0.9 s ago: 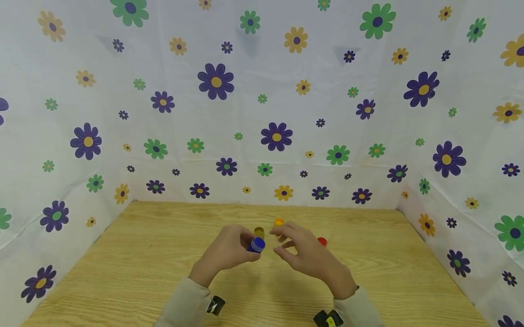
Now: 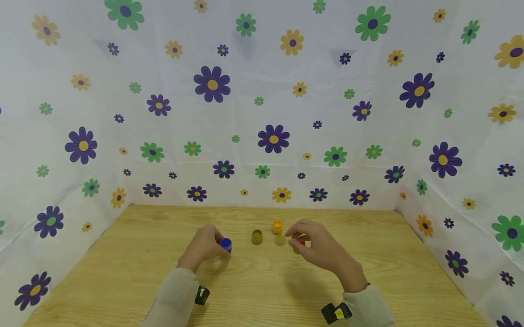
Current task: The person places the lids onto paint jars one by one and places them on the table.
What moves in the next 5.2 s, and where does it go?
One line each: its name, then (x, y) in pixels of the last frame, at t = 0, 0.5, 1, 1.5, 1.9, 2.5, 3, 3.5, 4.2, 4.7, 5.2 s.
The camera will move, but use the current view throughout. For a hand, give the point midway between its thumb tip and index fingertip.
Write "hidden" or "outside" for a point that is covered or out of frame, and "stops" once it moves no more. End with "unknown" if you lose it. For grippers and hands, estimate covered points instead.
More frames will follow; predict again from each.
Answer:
ochre paint jar: (257, 237) (257, 237) (257, 237) (256, 236) (256, 236) (257, 238) (251, 244) (254, 246) (256, 248) (257, 249) (260, 252)
ochre jar lid: (280, 240) (280, 240) (280, 240) (280, 240) (280, 240) (280, 240) hidden hidden hidden (277, 237) (271, 246)
left hand: (222, 245) (219, 247) (232, 230) (250, 230) (250, 233) (251, 238) (248, 244) (251, 249) (252, 251) (253, 251) (257, 252)
right hand: (277, 235) (278, 236) (278, 237) (279, 238) (278, 238) (274, 240) (265, 231) (265, 235) (265, 240) (261, 236) (260, 244)

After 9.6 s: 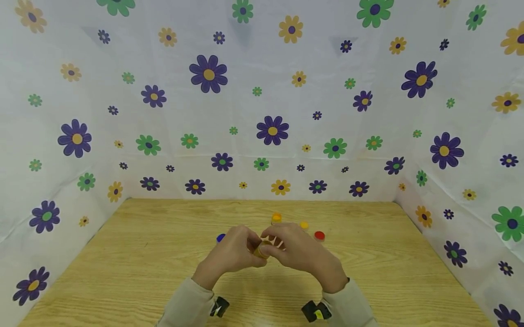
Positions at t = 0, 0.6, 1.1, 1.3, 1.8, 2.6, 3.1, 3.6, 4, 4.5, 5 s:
right hand: (252, 240) (255, 246) (256, 243) (255, 246) (257, 242) (255, 244) (258, 250) stops

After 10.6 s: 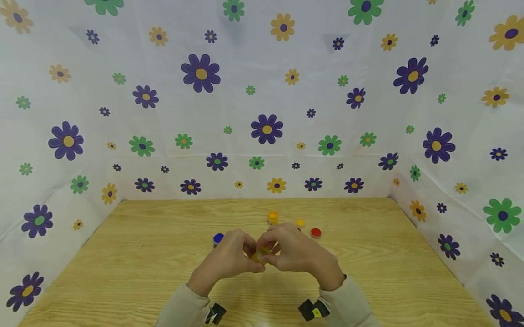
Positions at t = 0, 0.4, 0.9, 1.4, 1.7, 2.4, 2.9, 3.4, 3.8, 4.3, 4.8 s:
ochre paint jar: (258, 257) (258, 254) (242, 240) (238, 229) (240, 227) stops
ochre jar lid: (263, 253) (262, 249) (245, 237) (240, 227) (242, 223) stops
left hand: (257, 258) (256, 255) (241, 239) (236, 228) (237, 225) (234, 220) (244, 211) (263, 215) (266, 217) (269, 214) (263, 222)
right hand: (251, 250) (250, 248) (260, 231) (264, 230) (268, 227) (282, 220) (283, 219) (284, 219) (285, 220) (289, 218) (293, 217)

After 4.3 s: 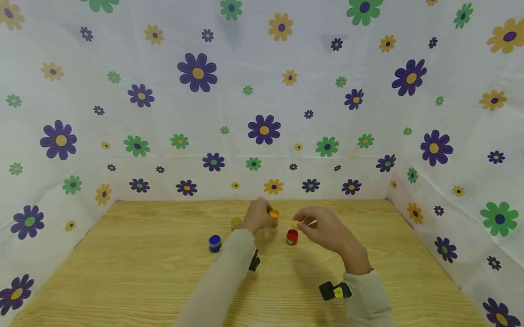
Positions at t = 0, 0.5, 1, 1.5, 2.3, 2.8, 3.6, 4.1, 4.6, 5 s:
orange-yellow paint jar: (273, 217) (264, 223) (258, 231) (256, 234) (260, 240) (261, 243) (264, 246) (264, 250) (265, 251) (267, 254)
orange-yellow jar lid: (296, 224) (296, 224) (297, 223) (297, 223) (286, 230) (281, 237) (271, 240) (270, 242) stops
left hand: (266, 216) (259, 224) (254, 231) (252, 235) (257, 241) (257, 242) (260, 244) (262, 247) (263, 249) (263, 252)
right hand: (286, 220) (290, 219) (284, 222) (284, 221) (271, 232) (266, 237) (257, 238) (256, 240) stops

